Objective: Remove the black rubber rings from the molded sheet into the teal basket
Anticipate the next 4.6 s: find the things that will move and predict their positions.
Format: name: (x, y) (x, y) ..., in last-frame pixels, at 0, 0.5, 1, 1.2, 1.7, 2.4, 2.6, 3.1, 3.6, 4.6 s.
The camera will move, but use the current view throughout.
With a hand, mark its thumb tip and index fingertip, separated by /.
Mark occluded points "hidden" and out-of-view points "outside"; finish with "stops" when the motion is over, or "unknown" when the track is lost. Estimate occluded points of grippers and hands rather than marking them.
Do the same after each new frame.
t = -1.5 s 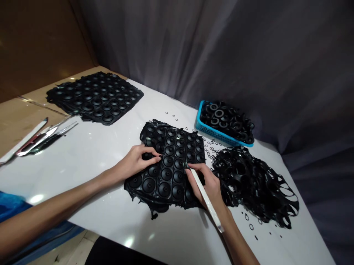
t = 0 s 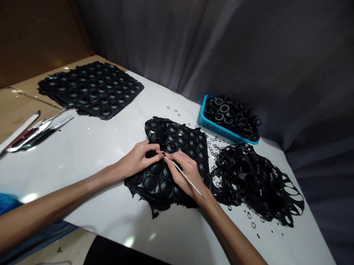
white flat picking tool: (186, 178) (174, 185) (178, 174) (190, 179) (187, 177) (178, 182) (174, 180) (191, 174) (188, 178) (177, 183)
right hand: (167, 158)/(165, 165) (167, 159)/(161, 162) (170, 153)/(167, 158) (171, 158)/(169, 160) (168, 160)/(167, 161) (167, 158)/(162, 158) (167, 156)/(163, 157) (171, 155)/(167, 154) (168, 159)/(165, 158) (171, 155)/(165, 155)

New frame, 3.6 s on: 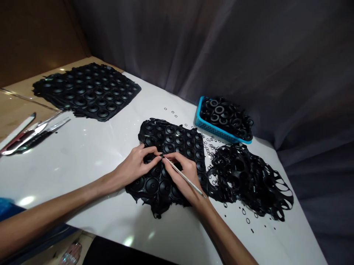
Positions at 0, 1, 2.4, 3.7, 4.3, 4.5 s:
white flat picking tool: (185, 177) (175, 183) (220, 179) (170, 178) (163, 184) (164, 182)
left hand: (161, 156)/(159, 158) (160, 156)/(159, 158) (146, 157)/(150, 155) (148, 155)/(148, 159) stops
right hand: (166, 159)/(163, 159) (168, 155)/(163, 155) (207, 157)/(206, 151) (151, 161)/(149, 160) (150, 160)/(146, 152) (151, 159)/(146, 154)

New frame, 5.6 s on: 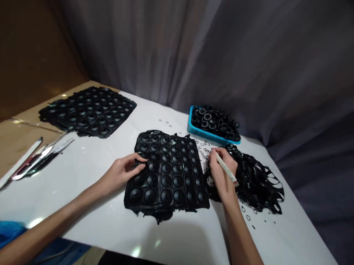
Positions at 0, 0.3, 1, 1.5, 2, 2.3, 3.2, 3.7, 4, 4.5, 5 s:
white flat picking tool: (225, 167) (227, 171) (221, 178) (223, 184) (217, 188) (211, 189) (210, 182) (209, 181) (207, 182) (201, 183) (204, 176)
black molded rubber sheet: (165, 172) (160, 173) (154, 172) (154, 172) (151, 171) (150, 170) (151, 168) stops
left hand: (145, 165)/(146, 163) (137, 159)/(137, 157) (125, 142)/(143, 140) (177, 156)/(178, 160) (186, 163)/(186, 162) (187, 163)/(188, 162) (188, 162)/(185, 164) (189, 162)/(184, 164) (189, 162)/(184, 164) stops
right hand: (210, 150)/(207, 152) (222, 158)/(215, 157) (215, 158)/(209, 155) (216, 163)/(211, 158) (204, 166)/(202, 165) (196, 168)/(195, 168) (193, 167)/(191, 167) (194, 166)/(191, 169) (193, 165)/(191, 169) (191, 164)/(187, 162) (200, 159)/(194, 157)

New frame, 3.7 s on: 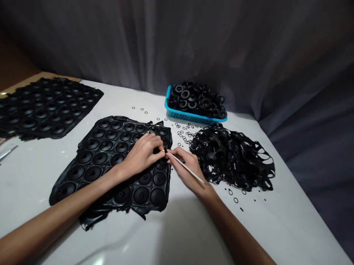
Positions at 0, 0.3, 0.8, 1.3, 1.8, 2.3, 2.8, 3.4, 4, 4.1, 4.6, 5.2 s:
white flat picking tool: (187, 169) (185, 170) (179, 172) (183, 163) (188, 165) (187, 166) (192, 166) (179, 165) (177, 166) (178, 166) (177, 166) (168, 168)
left hand: (165, 150)/(160, 153) (165, 151)/(160, 154) (164, 151)/(160, 153) (163, 151)/(159, 155) (150, 151)/(150, 146) (149, 149)/(151, 150) (152, 148)/(152, 149) (153, 147)/(150, 151) (154, 148)/(153, 149) (154, 148)/(152, 149) (153, 147)/(149, 151) (153, 147)/(150, 151)
right hand: (168, 155)/(166, 158) (168, 154)/(167, 159) (167, 153)/(163, 151) (177, 145)/(172, 144) (182, 144)/(180, 132) (175, 148)/(174, 145) (167, 148)/(167, 149) (159, 152)/(158, 149) (159, 153)/(157, 151) (159, 152)/(158, 151) (158, 152)/(157, 153) (156, 151)/(153, 154)

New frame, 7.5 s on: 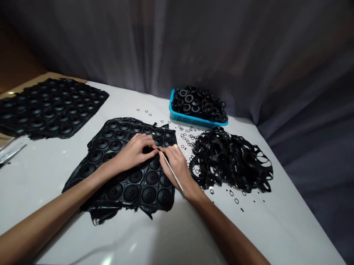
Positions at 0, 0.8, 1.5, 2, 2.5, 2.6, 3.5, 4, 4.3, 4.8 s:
white flat picking tool: (172, 172) (171, 176) (170, 187) (169, 183) (167, 178) (169, 181) (168, 177) (172, 173) (181, 163) (181, 163)
left hand: (159, 151)/(156, 152) (157, 148)/(158, 134) (156, 153)/(159, 163) (149, 137)/(155, 149) (155, 140)/(163, 157) (154, 139)/(161, 161) (150, 130)/(154, 139) (130, 122)/(131, 139) (137, 130)/(144, 146) (156, 147)/(155, 119)
right hand: (162, 153)/(156, 151) (170, 155)/(161, 142) (150, 156)/(154, 158) (150, 142)/(152, 147) (158, 149)/(158, 158) (157, 151)/(159, 162) (161, 161)/(170, 160) (166, 151)/(166, 155) (174, 141)/(177, 142) (182, 147)/(174, 145)

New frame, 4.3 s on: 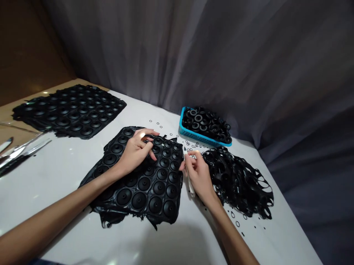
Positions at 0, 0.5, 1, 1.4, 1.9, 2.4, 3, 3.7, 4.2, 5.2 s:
white flat picking tool: (189, 177) (188, 177) (198, 178) (198, 187) (190, 178) (191, 179) (182, 186) (179, 187) (178, 186) (184, 182)
left hand: (153, 141)/(158, 156) (169, 159)/(170, 133) (166, 163)/(170, 147) (167, 160)/(166, 153) (168, 159)/(165, 153) (168, 160)/(165, 153) (170, 160)/(165, 156) stops
right hand: (185, 155)/(186, 157) (191, 162)/(183, 159) (184, 163)/(182, 166) (187, 163)/(175, 164) (174, 165)/(172, 165) (176, 166)/(172, 167) (172, 166)/(169, 168) (172, 163)/(167, 163) (174, 163)/(168, 163) (171, 165)/(169, 165)

